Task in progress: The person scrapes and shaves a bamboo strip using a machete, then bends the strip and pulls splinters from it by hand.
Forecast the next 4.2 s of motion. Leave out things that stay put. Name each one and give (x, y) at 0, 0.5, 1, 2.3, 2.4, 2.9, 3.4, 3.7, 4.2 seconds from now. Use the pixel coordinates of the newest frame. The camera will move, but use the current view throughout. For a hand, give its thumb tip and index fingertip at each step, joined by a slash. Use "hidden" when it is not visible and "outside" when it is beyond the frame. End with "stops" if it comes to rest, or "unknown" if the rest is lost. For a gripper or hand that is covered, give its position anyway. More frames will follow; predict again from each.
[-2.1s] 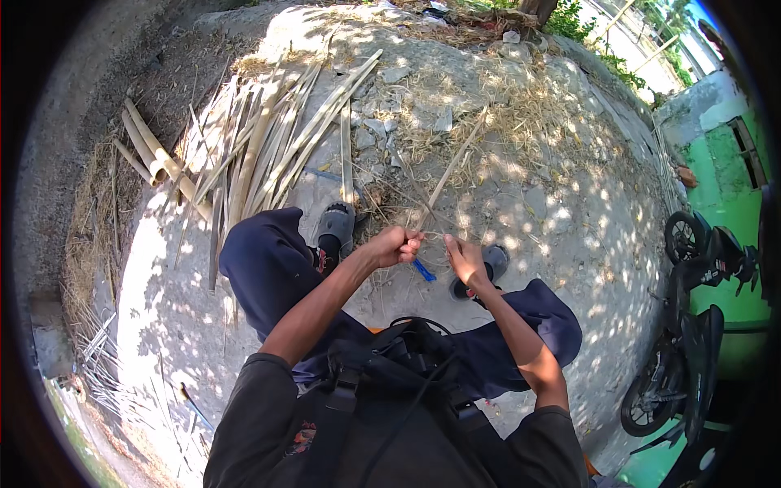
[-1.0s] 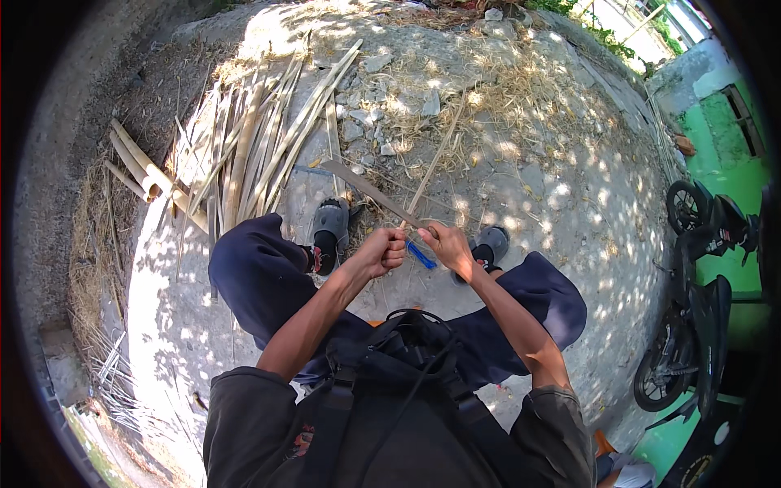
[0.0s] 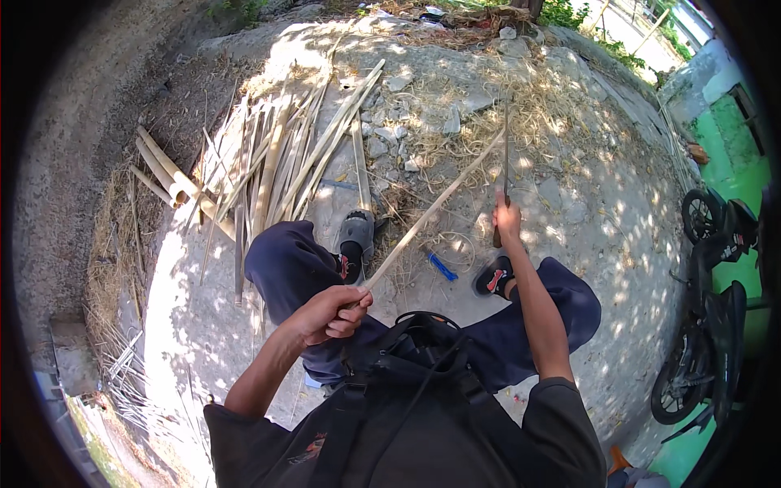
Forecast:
long thin bamboo strip: (436, 205) (442, 201) (449, 205) (442, 217) (444, 213) (447, 212) (442, 214) (442, 235) (435, 216)
machete with wooden handle: (505, 171) (473, 196) (399, 224) (419, 204) (402, 206) (397, 206) (392, 203) (457, 191) (427, 192)
left hand: (363, 287)/(357, 307) (402, 266)/(412, 273) (413, 264)/(412, 278) (399, 275)/(390, 290) (401, 270)/(392, 285) (405, 269)/(396, 286) (400, 278)/(391, 295) (383, 302)/(372, 320) (381, 284)/(389, 289)
right hand: (498, 191)/(493, 207) (474, 212)/(469, 233) (434, 257)/(447, 264) (445, 237)/(450, 238) (437, 243)/(443, 245) (436, 240)/(443, 244) (429, 241)/(436, 242) (473, 223)/(478, 232) (451, 229)/(456, 235)

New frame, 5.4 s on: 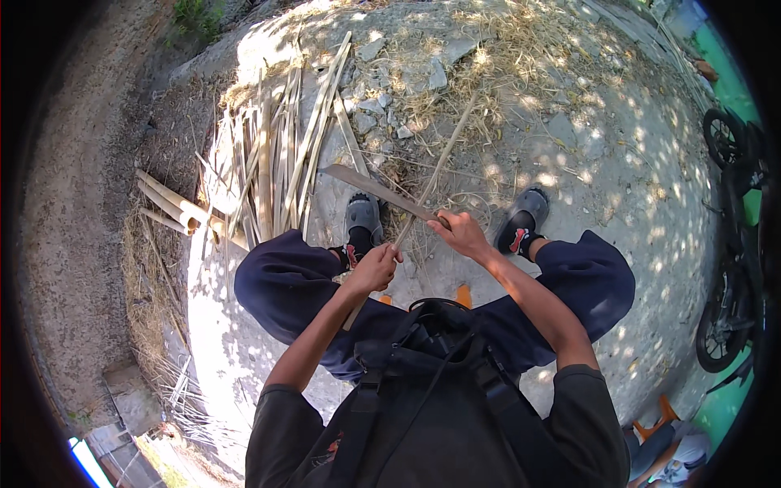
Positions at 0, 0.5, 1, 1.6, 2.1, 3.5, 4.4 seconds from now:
long thin bamboo strip: (416, 209) (422, 215) (425, 217) (424, 217) (427, 217) (328, 163) (353, 42)
machete with wooden handle: (386, 194) (402, 191) (409, 187) (386, 204) (379, 211) (433, 131) (438, 142)
left hand: (397, 249)/(400, 262) (386, 273)/(382, 270) (389, 273)/(383, 270) (386, 272)/(382, 267) (384, 275)/(381, 270) (290, 253)/(290, 214) (358, 18)/(378, 69)
right hand: (431, 223)/(443, 225) (439, 225)/(452, 228) (443, 220)/(455, 224) (432, 228)/(447, 230) (424, 235)/(441, 233) (456, 164)/(467, 180) (437, 176)/(453, 190)

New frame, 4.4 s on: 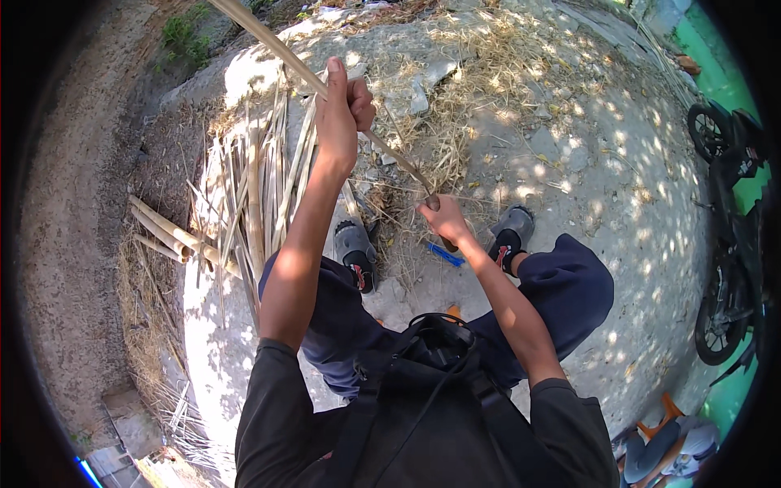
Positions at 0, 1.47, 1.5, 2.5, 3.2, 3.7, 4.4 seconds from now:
long thin bamboo strip: (320, 87) (320, 95) (311, 97) (304, 106) (309, 95) (292, 105) (307, 100)
machete with wooden handle: (415, 171) (409, 175) (406, 178) (413, 186) (411, 178) (416, 193) (408, 177)
left hand: (322, 62)/(346, 112) (354, 77)/(359, 84) (343, 74)/(352, 85) (325, 84)/(349, 90) (312, 76)/(348, 109) (288, 87)/(328, 113) (346, 95)/(367, 114)
right hand: (416, 204)/(432, 217) (411, 206)/(422, 214) (409, 207)/(421, 215) (409, 207)/(420, 215) (411, 211)/(418, 216) (418, 222)/(425, 223) (414, 207)/(423, 212)

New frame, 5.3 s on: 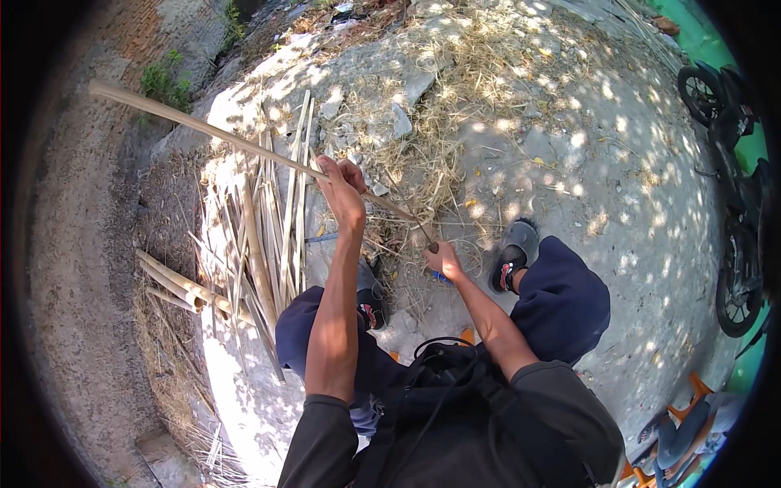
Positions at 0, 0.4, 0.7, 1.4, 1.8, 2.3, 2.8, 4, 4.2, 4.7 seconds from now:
long thin bamboo strip: (281, 160) (265, 170) (263, 166) (263, 172) (260, 167) (265, 169) (276, 157) (264, 160) (260, 165) (264, 148)
machete with wooden handle: (416, 220) (376, 203) (417, 233) (411, 241) (416, 240) (440, 252) (435, 258) (431, 259) (417, 244) (428, 246)
left hand: (316, 157)/(353, 183) (303, 167)/(337, 192) (302, 168)/(338, 192) (295, 168)/(332, 190) (294, 168)/(331, 193) (301, 166)/(334, 190) (311, 158)/(343, 185) (307, 166)/(342, 192) (301, 172)/(335, 198) (296, 169)/(333, 190)
right hand: (424, 251)/(430, 253) (391, 245)/(400, 245) (424, 267)/(430, 266) (426, 278)/(432, 278) (431, 277)/(436, 281) (443, 275)/(449, 279) (436, 284)/(439, 292) (431, 275)/(436, 280) (422, 270)/(429, 272) (429, 269)/(438, 272)

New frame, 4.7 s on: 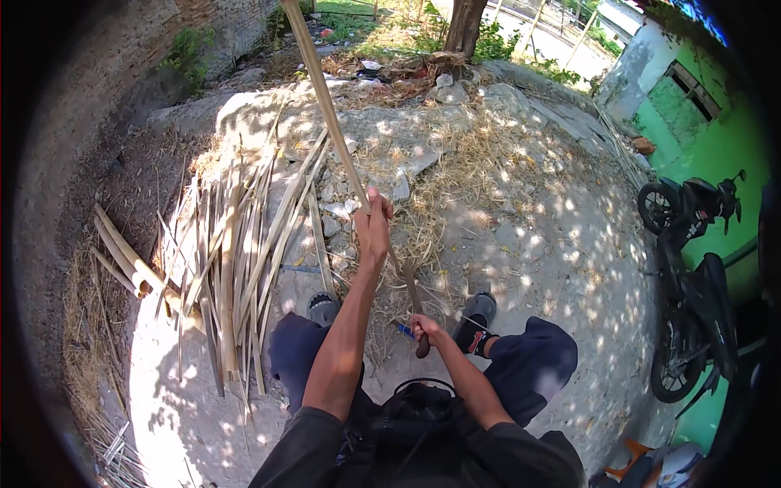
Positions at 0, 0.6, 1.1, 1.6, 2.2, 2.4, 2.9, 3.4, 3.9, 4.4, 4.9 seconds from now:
long thin bamboo strip: (347, 159) (203, 220) (224, 225) (283, 227) (287, 214) (295, 201) (326, 172) (455, 158) (517, 171) (461, 166) (461, 167)
machete with wooden handle: (414, 299) (511, 195) (462, 204) (429, 227) (486, 223) (474, 194) (449, 230) (490, 208) (533, 196) (532, 180) (402, 207)
left hand: (370, 188)/(386, 218) (235, 194)/(287, 204) (221, 197)/(274, 211) (195, 211)/(254, 223) (262, 174)/(302, 182) (296, 168)/(335, 181) (358, 167)/(390, 182) (388, 165)/(386, 145) (464, 263)/(458, 252) (432, 254)/(443, 269) (428, 251)/(426, 275)
right hand: (410, 319)/(417, 324) (494, 221)/(495, 225) (456, 230)/(461, 242) (454, 268)/(462, 268) (481, 244)/(489, 253) (474, 247)/(483, 252) (446, 300)/(460, 284) (458, 255)/(473, 252) (510, 188)/(517, 198) (509, 199)/(509, 211) (458, 248)/(472, 240)

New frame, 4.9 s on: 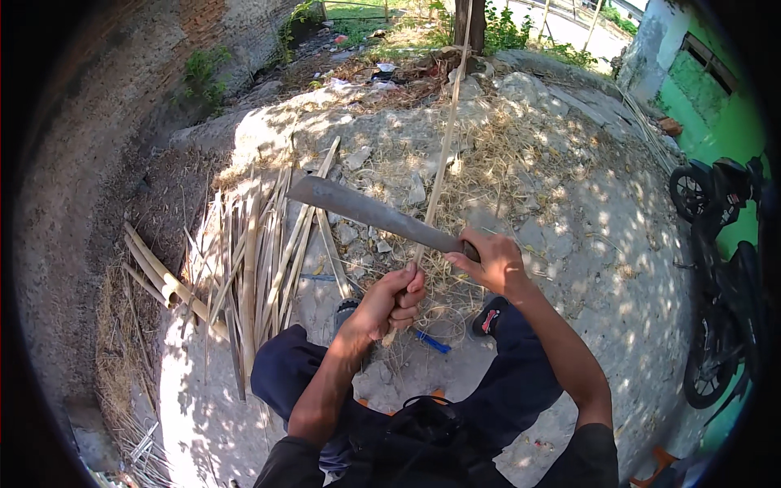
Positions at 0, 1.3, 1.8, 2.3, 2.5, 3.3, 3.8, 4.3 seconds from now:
long thin bamboo strip: (442, 168) (428, 193) (439, 202) (463, 206) (460, 207) (464, 201) (440, 189) (437, 202)
machete with wooden handle: (384, 217) (383, 246) (439, 181) (462, 167) (460, 164) (432, 184) (374, 249) (369, 256)
left hand: (411, 263)/(409, 289) (402, 278)/(407, 307) (414, 279)/(431, 290) (407, 295)/(407, 307) (418, 301)/(423, 316) (407, 287)/(405, 294) (400, 286)/(397, 286) (401, 294)/(396, 292)
right hand: (446, 258)/(466, 247) (442, 280)/(459, 260) (433, 247)/(452, 243) (447, 230)/(466, 231) (448, 228)/(465, 230) (451, 249)/(463, 252) (419, 293)/(433, 294) (417, 299)/(429, 296)

